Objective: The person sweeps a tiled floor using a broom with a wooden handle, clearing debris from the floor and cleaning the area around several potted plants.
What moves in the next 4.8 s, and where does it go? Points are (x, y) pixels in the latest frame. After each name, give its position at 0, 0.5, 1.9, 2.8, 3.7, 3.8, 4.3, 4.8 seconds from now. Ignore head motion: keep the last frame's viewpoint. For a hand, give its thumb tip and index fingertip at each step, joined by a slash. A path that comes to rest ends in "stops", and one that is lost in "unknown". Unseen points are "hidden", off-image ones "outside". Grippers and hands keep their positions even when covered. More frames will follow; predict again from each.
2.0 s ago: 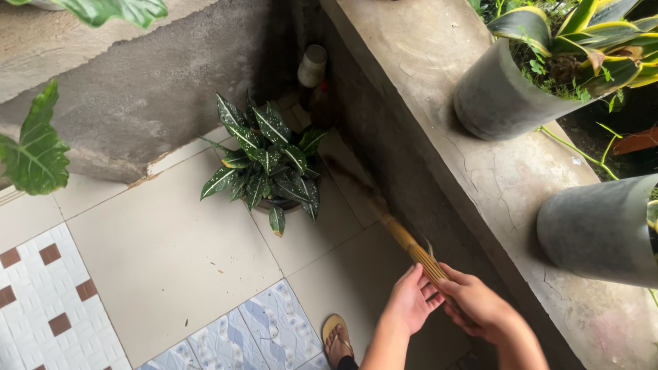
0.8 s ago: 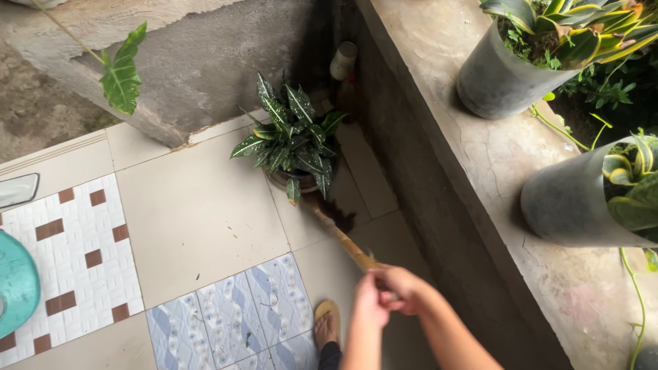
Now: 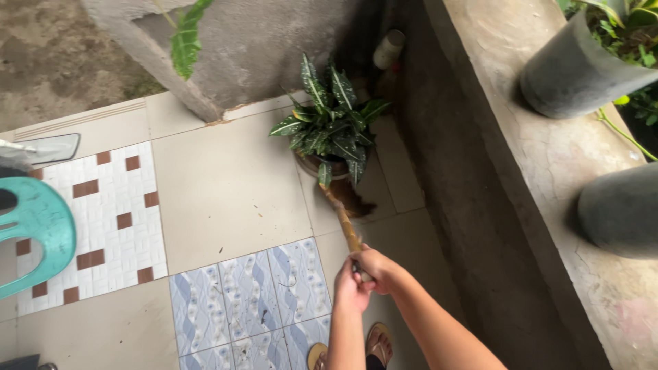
broom with wooden handle: (345, 224) (393, 234) (343, 277) (342, 258) (339, 234) (341, 235) (417, 154) (413, 207)
left hand: (348, 257)/(358, 258) (414, 282)/(422, 280) (362, 317)/(369, 310) (360, 305)/(367, 301) (361, 280)/(371, 281) (378, 278)/(390, 278) (425, 232)/(433, 230) (443, 243)/(454, 248)
right hand: (353, 254)/(353, 246) (428, 286)/(423, 271) (367, 321)/(371, 308) (363, 307)/(367, 294) (365, 274)/(368, 260) (393, 269)/(386, 259) (427, 196)/(433, 180) (458, 245)/(450, 231)

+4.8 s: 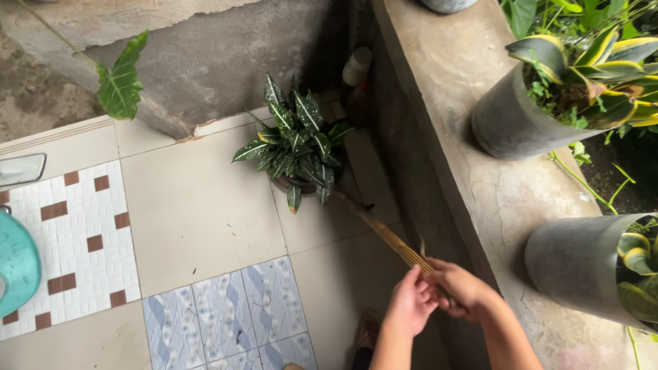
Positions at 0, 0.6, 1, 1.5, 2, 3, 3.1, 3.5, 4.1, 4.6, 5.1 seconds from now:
broom with wooden handle: (385, 232) (320, 244) (375, 255) (283, 236) (268, 233) (279, 263) (303, 261) (254, 224) (233, 219) (279, 108) (336, 96)
left hand: (415, 269)/(426, 273) (353, 273)/(365, 279) (370, 282)/(370, 297) (272, 258)/(280, 259) (315, 270)/(320, 272) (293, 295)/(300, 293) (301, 290)/(308, 290) (277, 247)/(284, 246) (277, 246)/(288, 246) (309, 143)/(319, 151) (344, 117)/(350, 120)
right hand: (426, 275)/(420, 258) (359, 270)/(362, 280) (373, 281)/(370, 293) (269, 256)/(265, 265) (318, 271)/(319, 282) (295, 296)/(292, 306) (305, 291)/(301, 300) (279, 244)/(281, 251) (275, 249)/(277, 252) (309, 145)/(309, 125) (339, 103)/(343, 114)

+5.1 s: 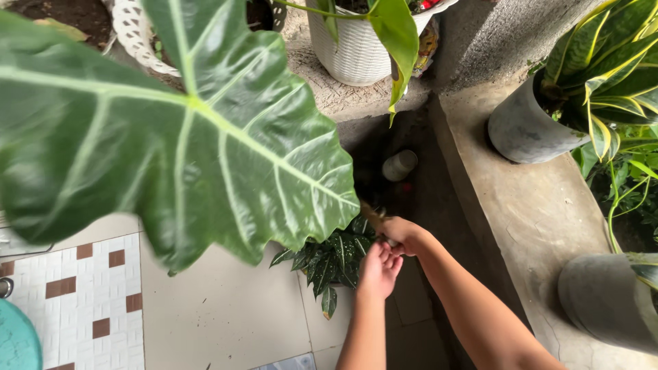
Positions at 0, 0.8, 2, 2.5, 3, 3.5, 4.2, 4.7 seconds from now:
broom with wooden handle: (372, 217) (365, 212) (390, 247) (379, 211) (390, 205) (358, 242) (303, 259) (307, 259)
left hand: (380, 239)/(386, 245) (373, 223)/(378, 229) (370, 239)/(380, 241) (381, 236)/(391, 233) (420, 234)/(430, 228) (335, 245)/(342, 239) (317, 289)/(327, 293) (326, 287)/(339, 289)
right hand: (375, 227)/(377, 235) (369, 218)/(368, 220) (366, 240)/(367, 244) (388, 224)/(380, 214) (422, 236)/(416, 217) (342, 239)/(338, 235) (317, 283)/(320, 291) (332, 289)/(323, 286)

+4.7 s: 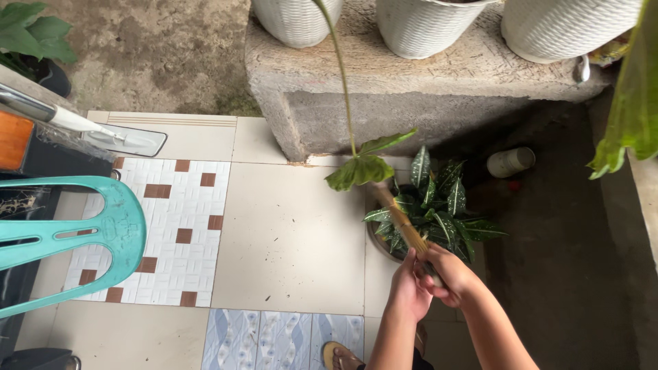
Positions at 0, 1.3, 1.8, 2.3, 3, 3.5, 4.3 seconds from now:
broom with wooden handle: (400, 219) (330, 228) (416, 213) (402, 219) (419, 197) (409, 192) (353, 210)
left hand: (410, 250)/(424, 256) (369, 252)/(381, 252) (422, 250)/(434, 253) (454, 251)/(464, 253) (447, 221)/(455, 223) (428, 225)/(442, 221) (372, 238)/(381, 237)
right hand: (423, 252)/(414, 247) (380, 252)/(371, 246) (432, 249)/(427, 236) (467, 253)/(451, 243) (450, 217)/(448, 218) (429, 223)/(426, 217) (373, 234)/(370, 228)

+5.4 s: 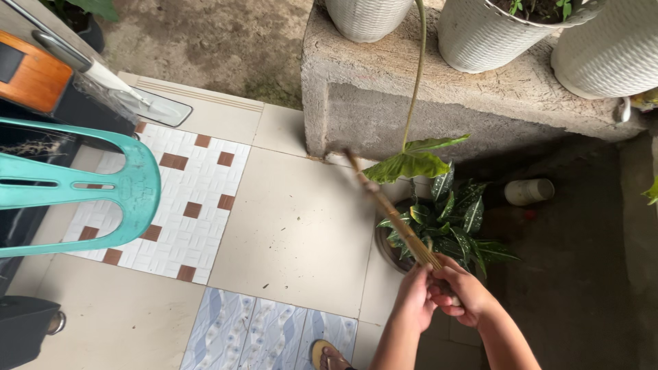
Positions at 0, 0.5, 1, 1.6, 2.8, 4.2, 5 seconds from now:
broom with wooden handle: (396, 221) (367, 214) (386, 208) (461, 206) (508, 246) (416, 201) (372, 224)
left hand: (423, 265)/(432, 263) (388, 249)/(397, 255) (393, 242)/(405, 246) (474, 246)/(483, 247) (500, 255)/(508, 255) (429, 231)/(444, 231) (390, 255)/(401, 256)
right hand: (437, 267)/(429, 255) (395, 245)/(389, 233) (402, 244)/(399, 231) (491, 252)/(485, 239) (520, 254)/(510, 250) (421, 233)/(418, 233) (397, 258)/(391, 247)

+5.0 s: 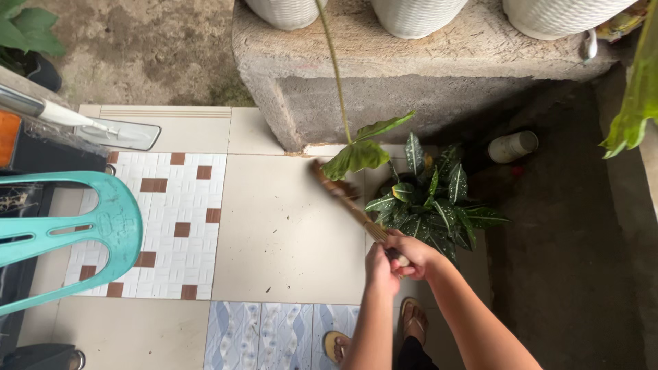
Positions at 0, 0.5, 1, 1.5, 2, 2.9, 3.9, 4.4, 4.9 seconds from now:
broom with wooden handle: (358, 213) (396, 208) (368, 213) (342, 220) (370, 219) (352, 206) (365, 204) (350, 245) (392, 298)
left hand: (382, 240)/(393, 239) (404, 244)/(412, 250) (404, 249)/(407, 243) (366, 245)/(379, 241) (381, 250)/(394, 252) (374, 231)/(384, 222) (403, 244)/(405, 232) (382, 272)/(387, 265) (432, 327)/(432, 319)
right hand: (387, 242)/(381, 232) (408, 247)/(414, 233) (412, 255)/(402, 243) (373, 248)/(370, 237) (385, 253)/(386, 240) (380, 233)/(378, 222) (414, 252)/(408, 234) (390, 279)/(383, 271) (443, 335)/(444, 342)

